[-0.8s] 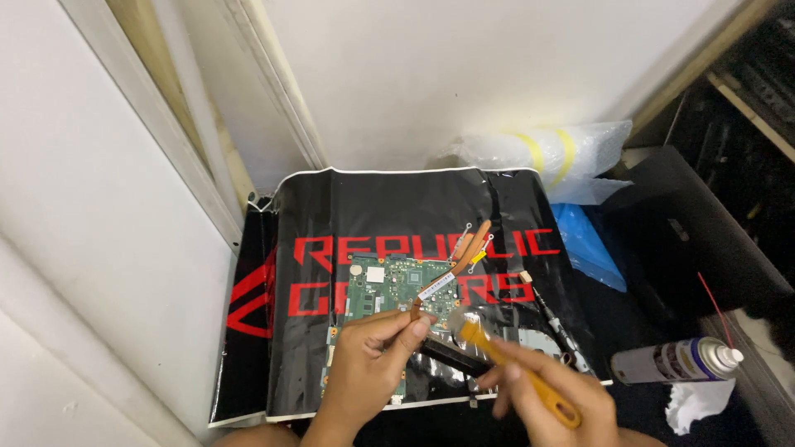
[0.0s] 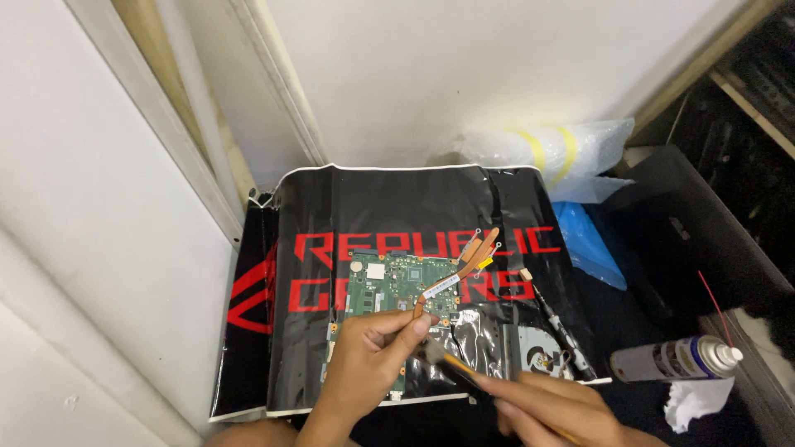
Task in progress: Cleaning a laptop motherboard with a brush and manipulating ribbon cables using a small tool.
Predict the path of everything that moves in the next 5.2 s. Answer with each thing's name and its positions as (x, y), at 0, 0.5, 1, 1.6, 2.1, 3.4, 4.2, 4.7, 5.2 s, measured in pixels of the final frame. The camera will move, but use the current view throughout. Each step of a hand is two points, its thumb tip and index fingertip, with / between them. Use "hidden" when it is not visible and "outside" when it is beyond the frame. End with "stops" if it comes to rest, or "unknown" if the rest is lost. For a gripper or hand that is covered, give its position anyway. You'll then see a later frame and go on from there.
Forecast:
copper heat pipe with black heatsink: (431, 296) (416, 291) (407, 290) (401, 282) (398, 284) (403, 285) (398, 284) (388, 291) (388, 279)
yellow-handled brush: (492, 389) (518, 361) (520, 386) (530, 373) (530, 396) (529, 396) (566, 383) (559, 404) (476, 430)
left hand: (423, 326)/(434, 323) (412, 320)/(422, 314) (406, 317)/(416, 311) (399, 311)/(409, 305) (394, 311)/(407, 306) (397, 314)/(413, 315) (394, 314)/(410, 313) (388, 317)/(403, 320) (386, 308)/(403, 304)
right hand: (510, 404)/(484, 374) (525, 390)/(507, 356) (527, 411)/(508, 378) (546, 400)/(526, 370) (545, 414)/(524, 389) (540, 440)/(540, 436) (578, 422)/(565, 411) (568, 424)/outside outside

